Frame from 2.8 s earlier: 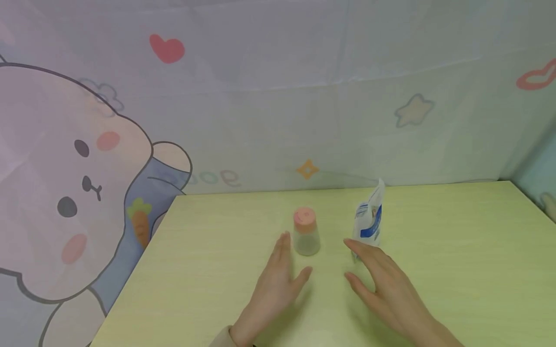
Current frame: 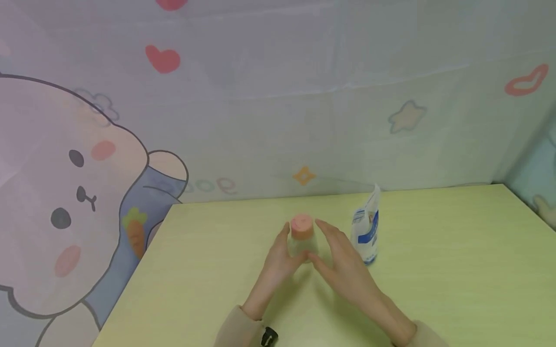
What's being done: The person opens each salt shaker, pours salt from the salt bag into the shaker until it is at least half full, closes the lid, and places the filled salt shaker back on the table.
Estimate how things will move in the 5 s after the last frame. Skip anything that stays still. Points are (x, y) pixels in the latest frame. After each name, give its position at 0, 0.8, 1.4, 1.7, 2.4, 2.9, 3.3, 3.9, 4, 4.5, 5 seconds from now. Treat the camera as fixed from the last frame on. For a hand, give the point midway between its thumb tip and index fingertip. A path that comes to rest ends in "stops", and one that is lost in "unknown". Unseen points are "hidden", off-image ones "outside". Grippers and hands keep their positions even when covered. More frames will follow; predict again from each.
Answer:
right hand: (310, 233) (305, 225) (302, 220) (299, 218) stops

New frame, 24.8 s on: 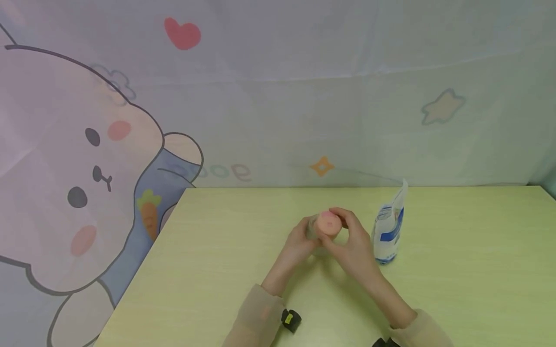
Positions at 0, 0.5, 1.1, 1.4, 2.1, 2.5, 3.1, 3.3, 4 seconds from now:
pink salt shaker lid: (328, 225) (332, 230) (334, 240) (334, 243) (332, 253) (333, 262) (331, 273) (330, 276) (330, 287)
right hand: (320, 220) (322, 224) (326, 234) (326, 238) (323, 247) (325, 254) (321, 265) (322, 269) (320, 279)

